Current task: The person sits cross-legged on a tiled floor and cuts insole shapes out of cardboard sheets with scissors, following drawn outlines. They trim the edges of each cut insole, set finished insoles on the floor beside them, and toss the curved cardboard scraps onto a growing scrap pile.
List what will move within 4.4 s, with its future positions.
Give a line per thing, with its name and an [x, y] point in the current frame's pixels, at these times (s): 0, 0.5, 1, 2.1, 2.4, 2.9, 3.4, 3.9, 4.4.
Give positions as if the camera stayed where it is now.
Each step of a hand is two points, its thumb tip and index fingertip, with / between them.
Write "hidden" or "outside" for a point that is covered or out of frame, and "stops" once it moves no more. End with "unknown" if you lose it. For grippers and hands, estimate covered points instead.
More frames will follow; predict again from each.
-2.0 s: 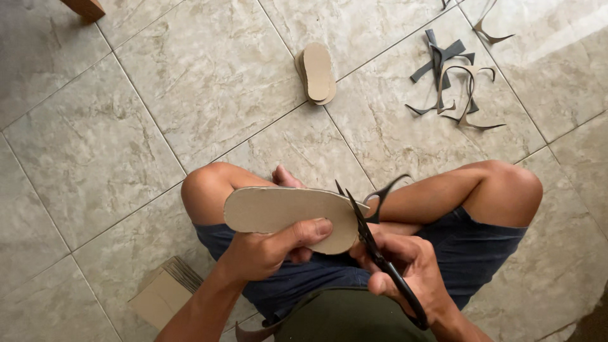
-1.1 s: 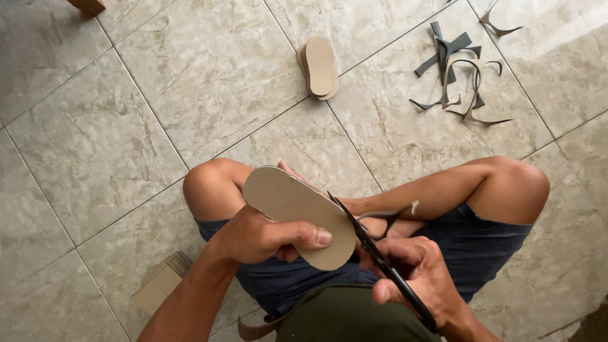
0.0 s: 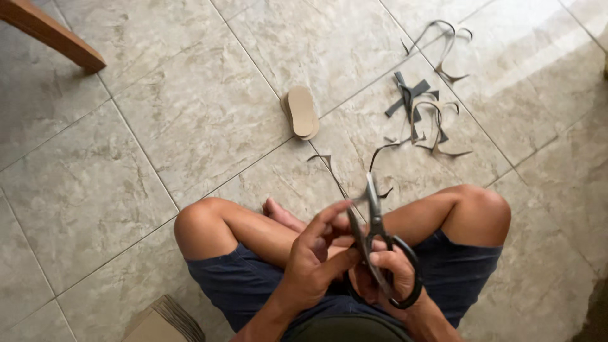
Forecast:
black scissors: [377, 228] [382, 217] [363, 240] [353, 172] [421, 220] [434, 228] [394, 228] [306, 234] [289, 255]
cardboard insole with dark backing: [365, 249] [336, 214] [333, 235] [303, 109] stops
thin curved cardboard scrap: [371, 182] [371, 182] [371, 182] [371, 182] [364, 190] [409, 83] [390, 91] stops
left hand: [349, 248]/[349, 211] [322, 222]/[326, 205] [308, 220]/[314, 215] [319, 216]/[321, 207] [349, 207]/[346, 186] [443, 170]/[433, 129] [366, 222]/[366, 212] [215, 257]/[205, 244] [185, 307]/[144, 315]
right hand: [377, 254]/[351, 261] [361, 243]/[347, 243] [349, 257]/[348, 241] [333, 173]/[336, 177] [403, 225]/[401, 225] [415, 230]/[413, 227] [377, 237]/[389, 227] [297, 249]/[304, 229] [286, 277]/[290, 255]

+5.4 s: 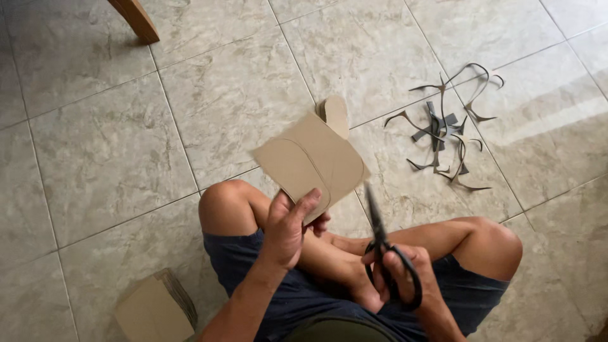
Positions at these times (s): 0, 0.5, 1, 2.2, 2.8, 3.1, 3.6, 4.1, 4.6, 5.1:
black scissors: [382, 244] [370, 246] [369, 253] [375, 270] [388, 278] [388, 280] [388, 280] [385, 280] [392, 278] [398, 280]
cardboard sheet with drawn outlines: [312, 165] [335, 162] [342, 171] [352, 201] [367, 215] [379, 221] [384, 236] [387, 248] [394, 254] [393, 258]
left hand: [313, 192]/[319, 192] [340, 204]/[346, 218] [341, 212]/[348, 224] [343, 226]/[344, 248] [357, 231]/[357, 252] [351, 213]/[349, 229] [357, 225]/[357, 242] [362, 234]/[365, 244] [376, 244]/[376, 254] [377, 248]/[378, 263]
right hand: [384, 254]/[369, 260] [368, 267]/[346, 235] [363, 277]/[355, 254] [357, 276]/[357, 273] [372, 273]/[370, 261] [370, 281]/[375, 274] [373, 289]/[373, 283] [372, 289]/[380, 289] [378, 291]/[379, 283] [387, 296]/[382, 287]

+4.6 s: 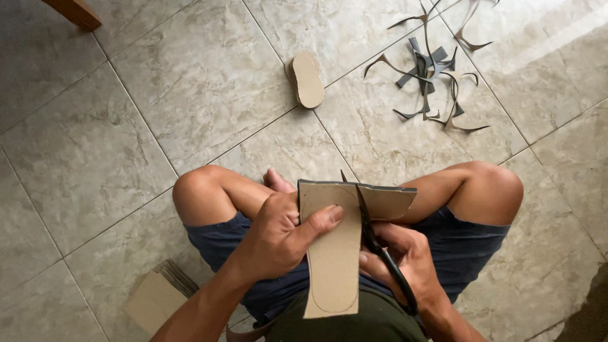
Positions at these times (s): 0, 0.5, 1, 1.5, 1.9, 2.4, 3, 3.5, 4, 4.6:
cardboard sheet with drawn outlines: [350, 223] [350, 227] [341, 239] [310, 211] [311, 217] [311, 216] [306, 215] [297, 202] [288, 185] [298, 187]
left hand: [335, 213]/[341, 223] [339, 217]/[345, 232] [343, 226]/[349, 233] [341, 211]/[311, 182] [331, 214]/[283, 178] [331, 214]/[303, 176] [324, 214]/[292, 174] [320, 205]/[322, 201] [310, 193]/[309, 197] [305, 192]/[310, 207]
right hand: [357, 257]/[359, 248] [365, 262]/[362, 252] [365, 263]/[365, 247] [365, 255]/[356, 234] [369, 256]/[361, 237] [373, 255]/[363, 241] [372, 257]/[361, 238] [368, 258]/[352, 239] [362, 268]/[350, 254] [357, 275]/[356, 262]

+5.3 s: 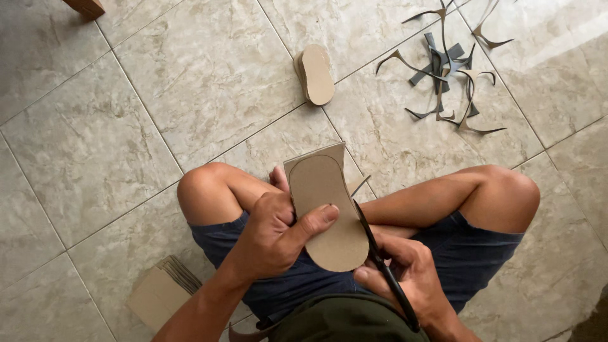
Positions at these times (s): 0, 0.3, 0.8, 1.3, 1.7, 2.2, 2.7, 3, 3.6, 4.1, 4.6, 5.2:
black scissors: [377, 256] [379, 260] [389, 262] [387, 253] [381, 229] [386, 251] [379, 256] [373, 256] [370, 238] [366, 245] [366, 248] [364, 253]
cardboard sheet with drawn outlines: [325, 207] [331, 211] [343, 216] [355, 235] [360, 248] [360, 259] [343, 260] [319, 261] [312, 219] [306, 187] stops
cardboard insole with dark backing: hidden hidden hidden hidden hidden hidden hidden hidden [302, 228] [299, 235] [290, 227] [284, 216]
left hand: [329, 212]/[333, 219] [332, 215]/[339, 220] [336, 207]/[344, 206] [342, 213]/[352, 207] [349, 224]/[360, 215] [350, 235]/[363, 223] [344, 240]/[355, 242] [335, 241]/[349, 242] [334, 223]/[339, 210] [318, 229]/[329, 211] [316, 218]/[319, 231] [311, 220]/[305, 234]
right hand: [360, 274]/[358, 255] [360, 273]/[363, 263] [366, 267]/[370, 260] [364, 268]/[367, 251] [364, 269]/[362, 248] [361, 275]/[359, 245] [364, 270]/[356, 244] [355, 275]/[348, 242] [356, 267]/[355, 243] [355, 271]/[347, 243] [358, 276]/[353, 262] [359, 280]/[350, 258]

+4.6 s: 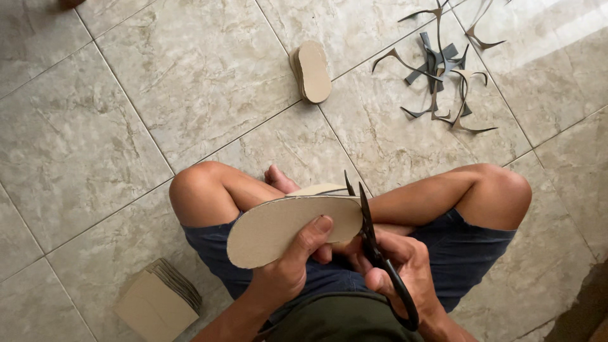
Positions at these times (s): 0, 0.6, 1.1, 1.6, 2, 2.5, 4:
black scissors: [372, 248] [371, 253] [366, 253] [376, 262] [412, 228] [389, 248] [349, 164]
cardboard sheet with drawn outlines: [319, 190] [319, 190] [319, 190] [319, 190] [319, 190] [319, 190] [296, 176]
cardboard insole with dark backing: [295, 228] [289, 216] [287, 208] [291, 207] [355, 226] [354, 220] [314, 66]
left hand: [324, 219]/[326, 231] [320, 221]/[313, 235] [318, 225]/[305, 234] [316, 225]/[311, 236] [338, 213]/[331, 175] [342, 209]/[351, 199] [331, 202]/[322, 183]
right hand: [368, 277]/[357, 262] [369, 281]/[354, 259] [371, 294]/[353, 264] [360, 286]/[373, 274] [376, 251]/[373, 236] [370, 252]/[367, 237] [336, 171]/[338, 172]

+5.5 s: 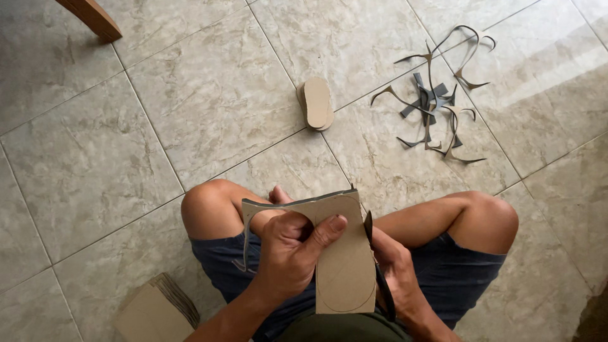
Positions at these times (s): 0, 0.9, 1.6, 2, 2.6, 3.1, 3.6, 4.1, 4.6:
black scissors: [376, 263] [372, 264] [372, 262] [370, 260] [372, 258] [375, 248] [373, 251] [373, 253] [372, 258]
cardboard sheet with drawn outlines: [337, 249] [335, 256] [323, 263] [316, 264] [298, 249] [306, 231] [305, 227] [303, 213] [303, 208]
left hand: [338, 223]/[346, 216] [336, 228]/[345, 224] [337, 234]/[344, 237] [337, 235]/[338, 245] [336, 205]/[338, 198] [341, 222]/[336, 206] [337, 219]/[338, 226] [334, 218]/[332, 229] [335, 225]/[327, 234]
right hand: [355, 256]/[349, 227] [352, 270]/[353, 257] [356, 278]/[349, 260] [357, 278]/[359, 271] [361, 280]/[353, 263] [375, 269]/[352, 235] [371, 272]/[357, 253] [373, 273]/[355, 257] [371, 281]/[355, 260]

